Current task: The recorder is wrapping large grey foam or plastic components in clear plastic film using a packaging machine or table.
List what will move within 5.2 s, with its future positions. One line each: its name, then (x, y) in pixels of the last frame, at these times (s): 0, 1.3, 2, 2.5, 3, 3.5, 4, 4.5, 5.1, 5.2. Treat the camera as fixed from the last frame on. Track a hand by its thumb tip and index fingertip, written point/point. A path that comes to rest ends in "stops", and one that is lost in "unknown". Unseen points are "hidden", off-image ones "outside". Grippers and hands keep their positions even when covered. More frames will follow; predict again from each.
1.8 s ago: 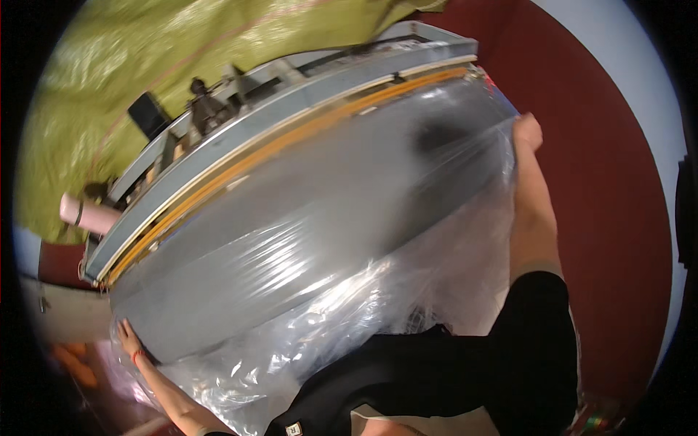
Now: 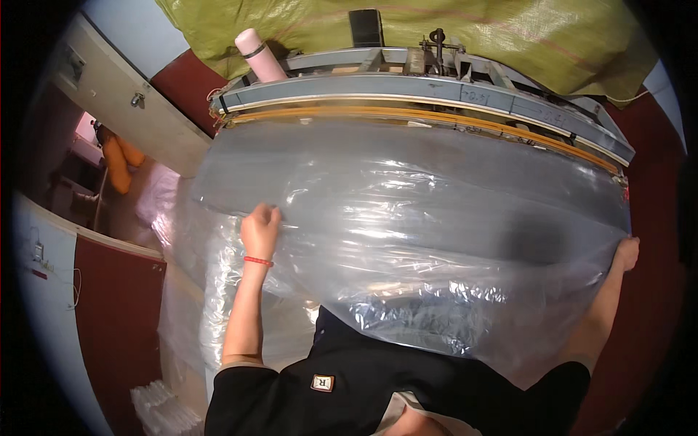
clear plastic film sheet: (404, 251) (427, 225) (439, 207) (430, 211) (447, 242) (370, 272) (364, 218) (369, 224) (453, 241) (474, 234)
left hand: (276, 211)/(270, 216) (307, 128)/(303, 129) (257, 112)/(257, 120) (241, 117)/(250, 127) (345, 137)/(341, 144) (347, 182)/(340, 177) (289, 191)/(290, 177) (270, 168)/(267, 162) (401, 190)/(403, 205) (503, 297)/(510, 297)
right hand: (631, 236)/(632, 240) (647, 248)/(644, 247) (605, 165)/(607, 172) (609, 171)/(610, 173) (655, 244)/(660, 249) (370, 185)/(363, 166) (519, 121)/(511, 121) (627, 228)/(629, 234) stops

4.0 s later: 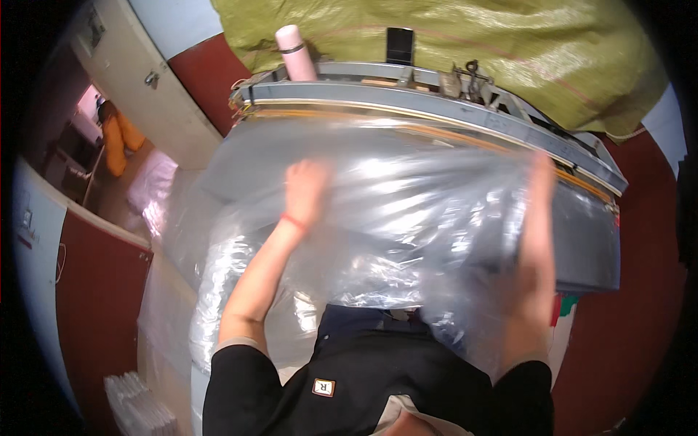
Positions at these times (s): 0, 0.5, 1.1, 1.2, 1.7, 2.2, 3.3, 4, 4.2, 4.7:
clear plastic film sheet: (393, 223) (393, 231) (463, 258) (483, 253) (512, 275) (438, 279) (423, 241) (464, 236) (464, 226) (459, 221)
left hand: (323, 186)/(328, 173) (303, 161)/(300, 154) (444, 200)/(441, 214) (520, 307)/(522, 309) (497, 365)/(519, 363) (150, 190)/(151, 161) (359, 161)/(360, 145) (312, 111)/(317, 114) (300, 109)/(301, 112) (296, 107)/(296, 108)
right hand: (540, 153)/(533, 152) (622, 262)/(623, 268) (623, 260)/(622, 266) (622, 258)/(621, 266) (622, 256)/(621, 261) (623, 258)/(623, 264) (630, 267)/(626, 271) (634, 236)/(632, 240) (610, 204)/(608, 208) (619, 212)/(619, 214)

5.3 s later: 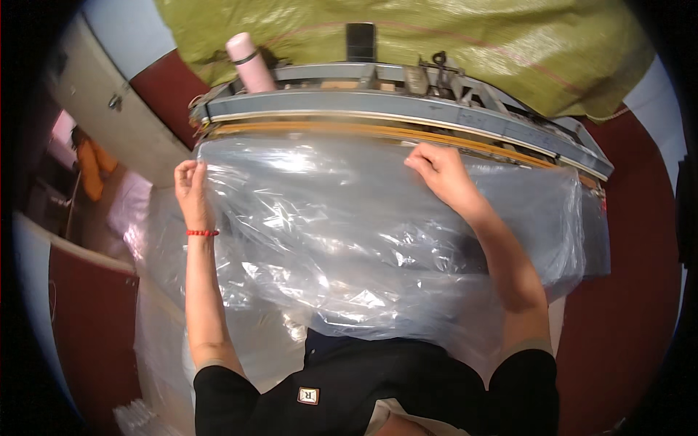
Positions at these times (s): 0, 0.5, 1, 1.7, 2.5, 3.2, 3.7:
clear plastic film sheet: (376, 240) (405, 256) (417, 266) (416, 257) (424, 257) (436, 242) (424, 228)
left hand: (200, 166)/(196, 165) (272, 281)/(275, 263) (262, 261)/(267, 254) (317, 268)/(319, 230) (319, 153)/(319, 157) (280, 125)/(287, 127) (260, 126)/(260, 132)
right hand: (410, 166)/(418, 157) (582, 223)/(585, 229) (589, 232)/(591, 238) (595, 248)/(596, 254) (596, 251)/(597, 256) (608, 221)/(603, 223) (567, 169)/(567, 174)

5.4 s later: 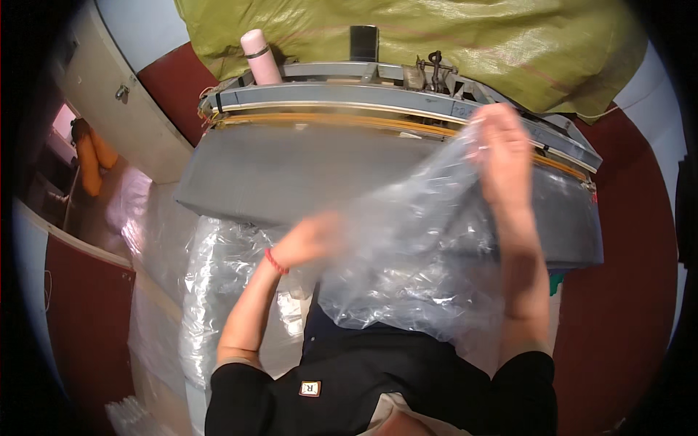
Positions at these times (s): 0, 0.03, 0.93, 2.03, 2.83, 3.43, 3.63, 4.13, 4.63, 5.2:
clear plastic film sheet: (414, 245) (426, 240) (375, 223) (471, 282) (411, 263) (391, 234) (393, 230) (389, 224) (397, 232) (399, 243)
left hand: (342, 245)/(345, 233) (341, 261)/(346, 252) (228, 159)/(218, 146) (312, 225)/(325, 235) (273, 269)/(263, 252) (131, 173)/(134, 174) (288, 224)/(272, 163) (140, 162)/(145, 158) (278, 208)/(274, 180) (315, 163)/(307, 164)
right hand: (491, 120)/(483, 121) (516, 112)/(509, 111) (598, 234)/(600, 239) (593, 227)/(592, 233) (594, 225)/(594, 231) (594, 225)/(595, 229) (597, 232)/(598, 237) (592, 225)/(593, 229) (594, 226)/(594, 230) (615, 236)/(611, 234)

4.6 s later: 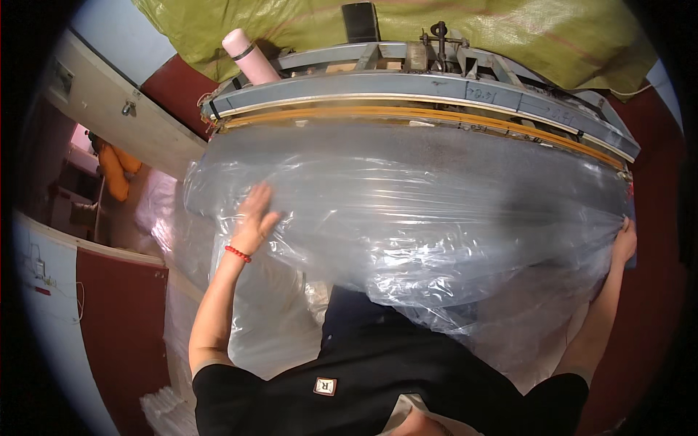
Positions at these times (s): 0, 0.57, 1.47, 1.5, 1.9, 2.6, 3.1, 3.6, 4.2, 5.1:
clear plastic film sheet: (409, 234) (413, 244) (424, 212) (425, 212) (428, 218) (408, 209) (442, 244) (421, 246) (431, 230) (438, 210)
left hand: (282, 216)/(274, 188) (316, 164)/(307, 167) (264, 115)/(264, 123) (266, 114)/(265, 122) (251, 122)/(252, 121) (227, 171)/(219, 169) (335, 206)/(329, 173) (285, 230)/(280, 221) (303, 156)/(297, 152) (263, 115)/(265, 122)
right hand: (627, 219)/(628, 223) (648, 231)/(645, 228) (602, 155)/(600, 159) (602, 155)/(601, 159) (614, 165)/(617, 167) (446, 148)/(451, 152) (616, 219)/(620, 227) (619, 217)/(622, 225) (620, 218)/(621, 228) (595, 150)/(595, 156)

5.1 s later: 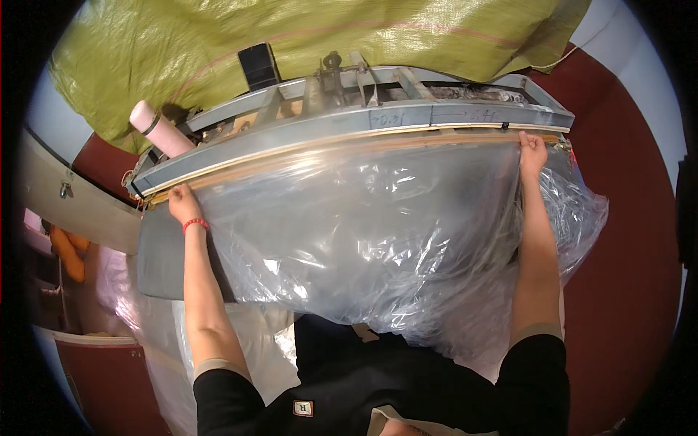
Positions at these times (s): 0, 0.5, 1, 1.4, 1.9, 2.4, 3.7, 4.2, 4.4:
clear plastic film sheet: (376, 234) (379, 232) (414, 249) (461, 293) (514, 350) (474, 377) stops
clear plastic film sheet: hidden hidden hidden hidden (223, 359) (223, 359) (244, 372) (315, 360) (358, 353)
left hand: (183, 183)/(187, 190) (171, 193)/(169, 193) (198, 293)/(200, 291) (403, 296)/(407, 279) (320, 297)/(323, 287) (228, 307)/(220, 297) (330, 358)/(311, 329) (265, 342)/(258, 337) (269, 338)/(268, 331)
right hand: (524, 131)/(525, 137) (544, 134)/(544, 133) (555, 269)/(559, 273) (558, 371)/(561, 370) (576, 399)/(581, 397) (590, 297)/(595, 290) (324, 338)/(323, 331) (524, 276)/(520, 271) (630, 254)/(631, 247)

